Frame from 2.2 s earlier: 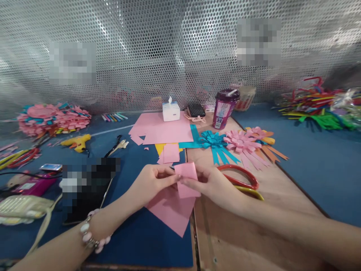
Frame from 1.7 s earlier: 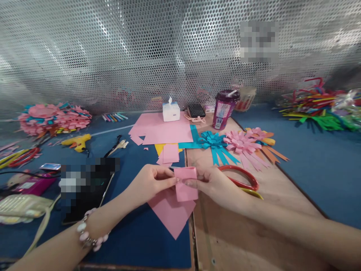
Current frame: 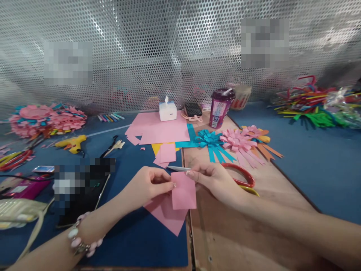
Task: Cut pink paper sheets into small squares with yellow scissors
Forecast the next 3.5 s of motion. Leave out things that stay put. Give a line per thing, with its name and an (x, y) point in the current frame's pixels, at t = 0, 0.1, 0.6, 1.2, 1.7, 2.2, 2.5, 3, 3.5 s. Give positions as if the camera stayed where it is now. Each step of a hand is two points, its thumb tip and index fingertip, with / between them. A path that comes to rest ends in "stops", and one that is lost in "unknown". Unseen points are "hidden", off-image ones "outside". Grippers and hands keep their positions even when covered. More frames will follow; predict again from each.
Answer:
small pink paper piece: (184, 190) (182, 190) (179, 179) (178, 175) (175, 180) (178, 189) (174, 178) (170, 166) (162, 149)
left hand: (175, 185)/(173, 188) (175, 184)/(172, 187) (171, 176)/(168, 178) (169, 172)/(166, 174) (159, 159)/(170, 165) (173, 179)/(178, 167) (169, 168)/(169, 170) (160, 160)/(157, 160) (154, 154)/(156, 152)
right hand: (186, 170)/(191, 180) (187, 168)/(190, 180) (182, 176)/(182, 185) (181, 181)/(180, 183) (182, 181)/(178, 164) (184, 177)/(176, 173) (189, 168)/(180, 177) (199, 164)/(206, 171) (221, 187)/(227, 182)

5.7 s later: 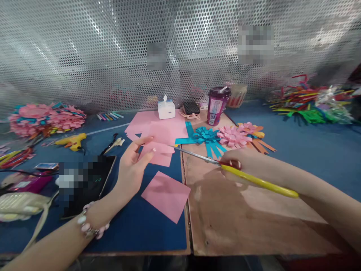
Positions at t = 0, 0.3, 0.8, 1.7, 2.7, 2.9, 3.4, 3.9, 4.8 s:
small pink paper piece: (159, 151) (169, 153) (172, 154) (173, 155) (170, 154) (171, 154) (169, 153) stops
yellow and red scissors: (227, 167) (228, 168) (228, 172) (228, 172) (225, 172) (225, 172) (223, 172) (222, 173) (220, 172)
left hand: (154, 149)/(151, 138) (162, 158)/(161, 146) (164, 161)/(161, 148) (164, 161)/(162, 148) (163, 161)/(162, 148) (163, 161)/(159, 147) stops
right hand: (227, 168)/(224, 171) (222, 172)/(226, 178) (227, 175)/(227, 178) (226, 175)/(227, 178) (227, 175)/(225, 180) (225, 174)/(225, 179) (223, 172)/(226, 179) (222, 173)/(226, 180) (218, 174)/(227, 181)

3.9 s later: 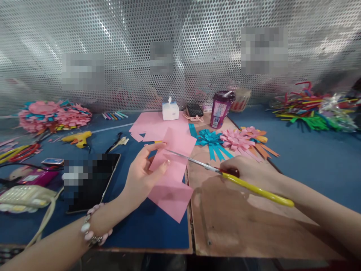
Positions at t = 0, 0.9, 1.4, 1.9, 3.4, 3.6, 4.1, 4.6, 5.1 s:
left hand: (168, 161)/(165, 146) (166, 160)/(163, 145) (167, 161)/(164, 144) (167, 164)/(167, 145) (171, 169)/(168, 146) stops
right hand: (225, 176)/(229, 182) (221, 176)/(230, 183) (219, 177)/(219, 180) (220, 177)/(217, 179) (223, 173)/(227, 184) (222, 173)/(225, 184) (218, 174)/(223, 183) (220, 175)/(217, 181) (220, 176)/(215, 180)

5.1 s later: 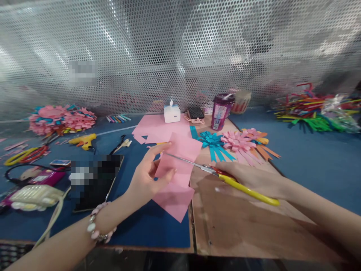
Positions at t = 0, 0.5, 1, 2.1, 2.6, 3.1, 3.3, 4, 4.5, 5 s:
small pink paper piece: (179, 159) (179, 160) (178, 159) (180, 163) (196, 187) (195, 189) (194, 185) (165, 155) (168, 157) (168, 157)
pink paper rectangle: (174, 200) (174, 200) (174, 200) (174, 200) (174, 200) (174, 200) (174, 200) (174, 200) (174, 200) (194, 169)
yellow and red scissors: (221, 175) (220, 176) (220, 176) (217, 168) stops
left hand: (173, 169)/(169, 146) (174, 171)/(171, 147) (174, 170)/(171, 148) (175, 169)/(173, 153) (184, 186)/(187, 182) (186, 184)/(190, 168) (185, 178)/(186, 169) (162, 148)/(164, 143) (172, 157)/(172, 143) (191, 183)/(186, 158)
right hand: (220, 177)/(216, 181) (217, 175)/(216, 180) (217, 176)/(220, 184) (218, 171)/(226, 174) unknown

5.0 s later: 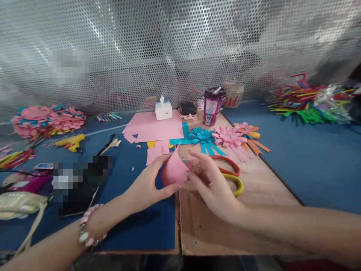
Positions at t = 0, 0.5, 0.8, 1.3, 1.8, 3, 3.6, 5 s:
pink paper rectangle: (174, 170) (170, 177) (169, 174) (172, 179) (173, 179) (173, 178) (173, 179) (176, 183)
left hand: (178, 182)/(174, 157) (171, 184)/(167, 187) (173, 181)/(167, 188) (170, 174)/(182, 170) (173, 178)/(175, 168) (170, 175)/(172, 166) (171, 174)/(171, 168) (172, 178)/(173, 178)
right hand: (190, 173)/(188, 155) (187, 175)/(182, 162) (189, 174)/(183, 156) (186, 179)/(180, 179) (186, 176)/(181, 166) (185, 172)/(184, 167) (185, 172)/(184, 169) (175, 181)/(177, 180)

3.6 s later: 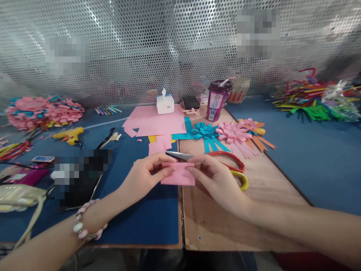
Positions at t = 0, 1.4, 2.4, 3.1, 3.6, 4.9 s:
left hand: (174, 170)/(174, 163) (175, 173)/(177, 174) (173, 170)/(173, 168) (171, 169)/(173, 168) (170, 170)/(172, 169) (182, 183)/(178, 196)
right hand: (189, 168)/(188, 164) (179, 177)/(181, 175) (178, 186)/(178, 190) (178, 184)/(178, 188) (177, 184)/(183, 193) (180, 181)/(183, 191)

